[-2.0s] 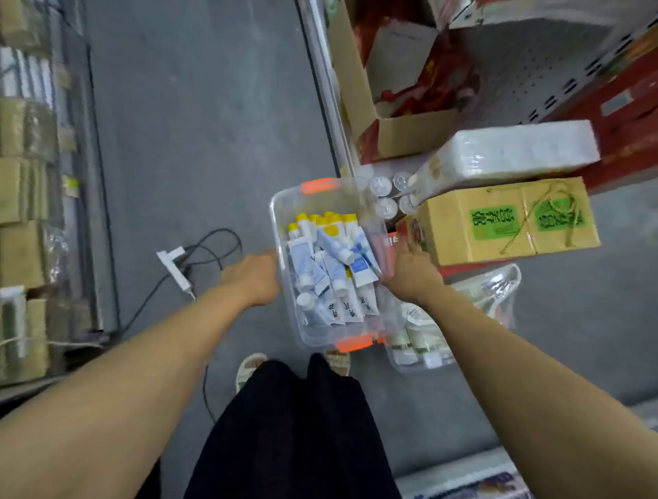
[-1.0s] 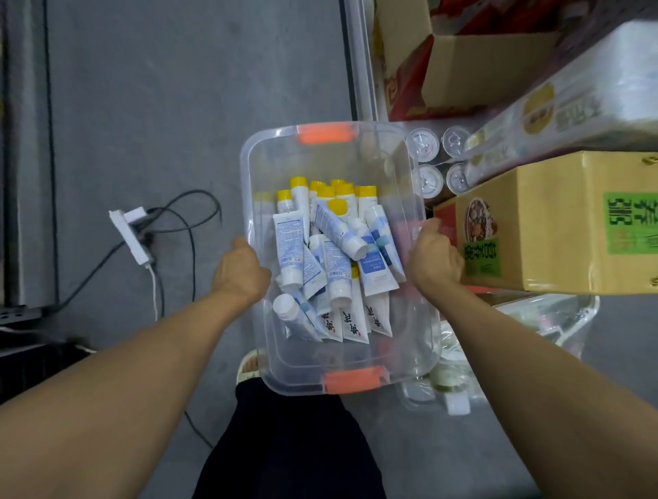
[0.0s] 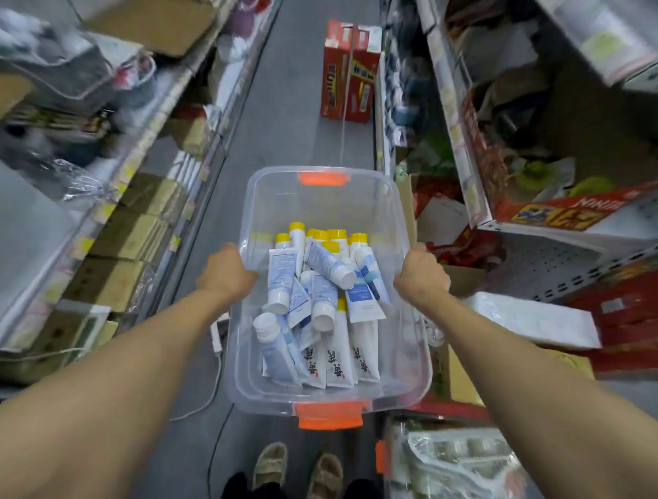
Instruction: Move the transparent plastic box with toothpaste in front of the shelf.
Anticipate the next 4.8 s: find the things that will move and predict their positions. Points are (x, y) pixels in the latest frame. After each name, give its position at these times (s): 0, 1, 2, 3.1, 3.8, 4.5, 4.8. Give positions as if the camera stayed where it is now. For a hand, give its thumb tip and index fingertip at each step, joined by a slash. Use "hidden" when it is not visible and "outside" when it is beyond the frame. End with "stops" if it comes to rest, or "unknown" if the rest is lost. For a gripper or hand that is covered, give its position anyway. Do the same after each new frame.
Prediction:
transparent plastic box with orange latches: (327, 291) (255, 162) (311, 15) outside outside outside outside
left hand: (251, 270)/(234, 260) (184, 131)/(176, 126) outside outside outside outside outside
right hand: (405, 273)/(416, 256) (322, 142)/(337, 132) (358, 3)/outside outside outside outside outside

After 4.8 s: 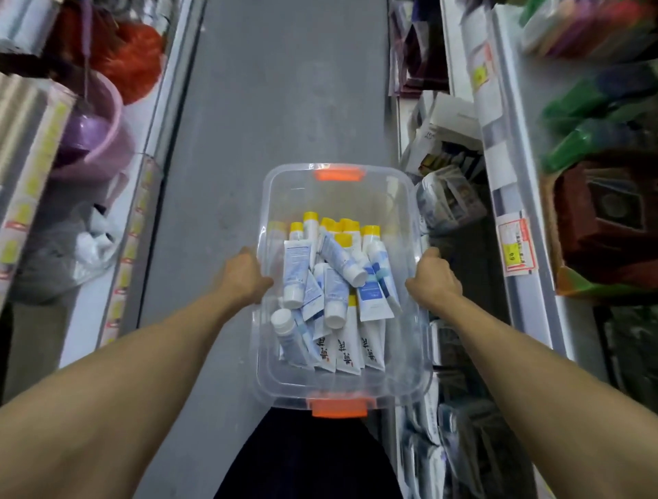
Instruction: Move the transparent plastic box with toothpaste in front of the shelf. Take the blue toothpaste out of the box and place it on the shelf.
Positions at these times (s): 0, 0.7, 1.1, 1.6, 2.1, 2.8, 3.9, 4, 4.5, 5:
blue and white toothpaste tube: (295, 273) (295, 273) (295, 273) (295, 273) (295, 273) (306, 268) (308, 190) (310, 168) (352, 114) (527, 106)
blue and white toothpaste tube: (342, 259) (342, 259) (342, 259) (342, 259) (342, 259) (346, 263) (386, 175) (397, 153) (497, 108) outside
left hand: (266, 279)/(253, 268) (280, 277)/(266, 267) (282, 276)/(270, 264) (279, 280)/(269, 261) (300, 253)/(294, 233) (309, 262)/(302, 242) (325, 214)/(322, 211) (328, 198)/(327, 195) (345, 154)/(353, 117) (525, 189)/(585, 91)
right hand: (415, 278)/(432, 255) (414, 276)/(428, 257) (414, 277)/(425, 257) (408, 285)/(423, 259) (369, 268)/(375, 247) (359, 264)/(366, 256) (391, 204)/(410, 178) (409, 180)/(424, 155) (472, 156)/(548, 108) unknown

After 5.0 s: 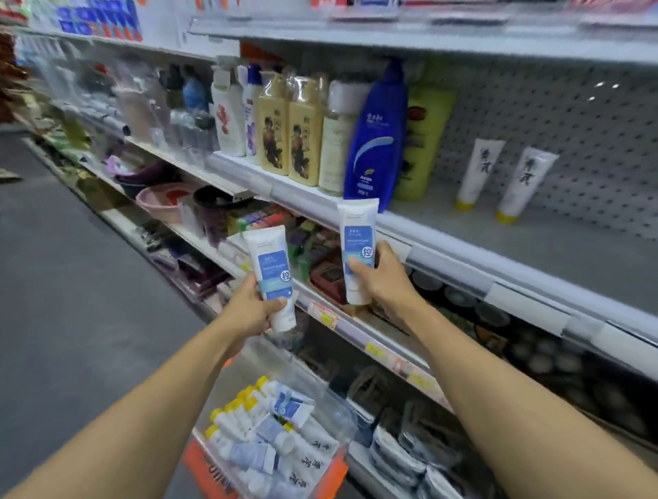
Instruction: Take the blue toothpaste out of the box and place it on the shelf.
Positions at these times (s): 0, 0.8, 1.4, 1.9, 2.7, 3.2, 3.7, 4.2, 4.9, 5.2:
blue and white toothpaste tube: (272, 276) (622, 255) outside outside outside stops
blue and white toothpaste tube: (358, 249) outside outside outside outside stops
left hand: (285, 297)/(278, 272) (619, 287)/(620, 253) outside outside outside outside outside (514, 286)/(506, 256) (239, 409)/(234, 379) (221, 448)/(215, 425)
right hand: (347, 257)/(357, 248) outside outside outside outside outside outside (589, 333)/(623, 289) (320, 418)/(332, 370) (298, 430)/(306, 390)

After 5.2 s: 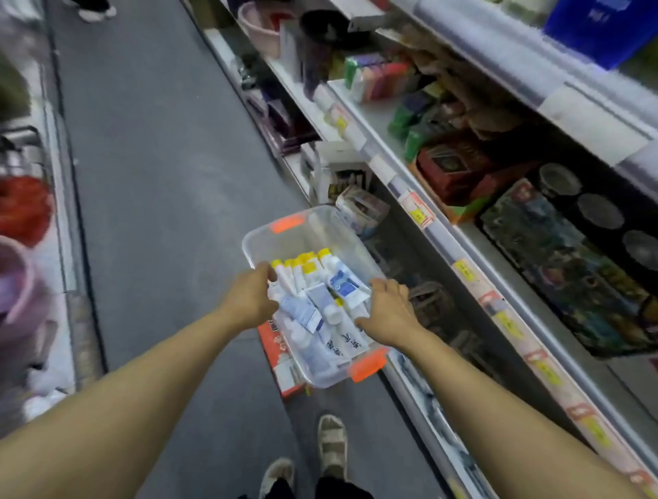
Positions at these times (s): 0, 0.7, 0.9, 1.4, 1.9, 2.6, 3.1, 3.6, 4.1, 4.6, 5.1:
blue and white toothpaste tube: (323, 302) (323, 302) (315, 300) (285, 273) (278, 258) (342, 190) (530, 223) outside hidden outside outside
blue and white toothpaste tube: (344, 287) (344, 287) (344, 287) (340, 286) (320, 250) (412, 198) outside hidden hidden hidden outside
left hand: (274, 301)/(272, 278) (344, 303)/(312, 290) (321, 301)/(293, 292) (285, 269)/(292, 272) (284, 257)/(281, 257) (343, 221)/(344, 194) (515, 263)/(529, 220) outside outside outside outside
right hand: (354, 317)/(372, 282) (363, 297)/(360, 276) (353, 288)/(347, 271) (335, 288)/(325, 286) (323, 260)/(322, 252) (394, 208)/(413, 187) outside unknown

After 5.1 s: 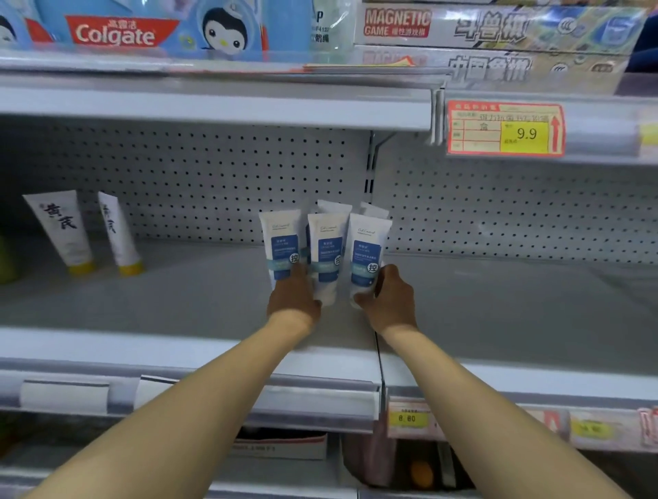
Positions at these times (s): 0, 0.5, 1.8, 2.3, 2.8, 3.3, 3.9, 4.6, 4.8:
left hand: (317, 298)/(304, 267) (267, 307)/(257, 279) outside outside outside outside outside outside outside
right hand: (354, 295)/(371, 282) (350, 291)/(379, 270) outside outside outside outside outside outside outside

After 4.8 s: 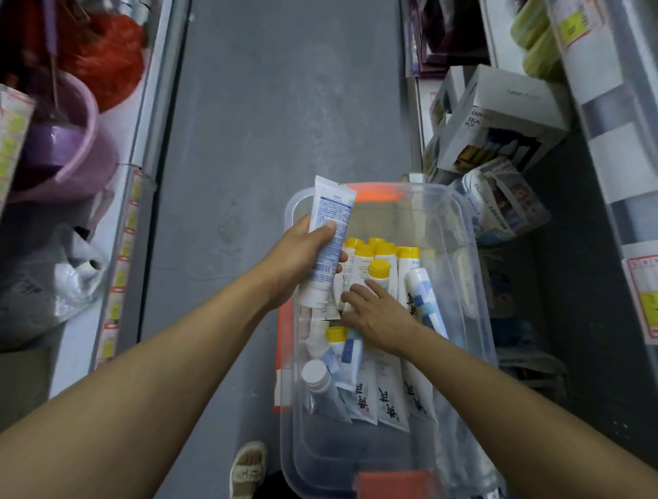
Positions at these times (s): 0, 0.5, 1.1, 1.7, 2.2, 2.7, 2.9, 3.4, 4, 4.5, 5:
blue and white toothpaste tube: (325, 242) (335, 215) hidden hidden hidden hidden hidden hidden hidden hidden hidden
blue and white toothpaste tube: (350, 350) (456, 244) outside hidden hidden hidden hidden hidden hidden hidden hidden
left hand: (332, 221)/(342, 220) (332, 194)/(357, 214) (444, 268)/(528, 219) unknown
right hand: (365, 330)/(358, 324) (439, 271)/(467, 246) (657, 320)/outside unknown

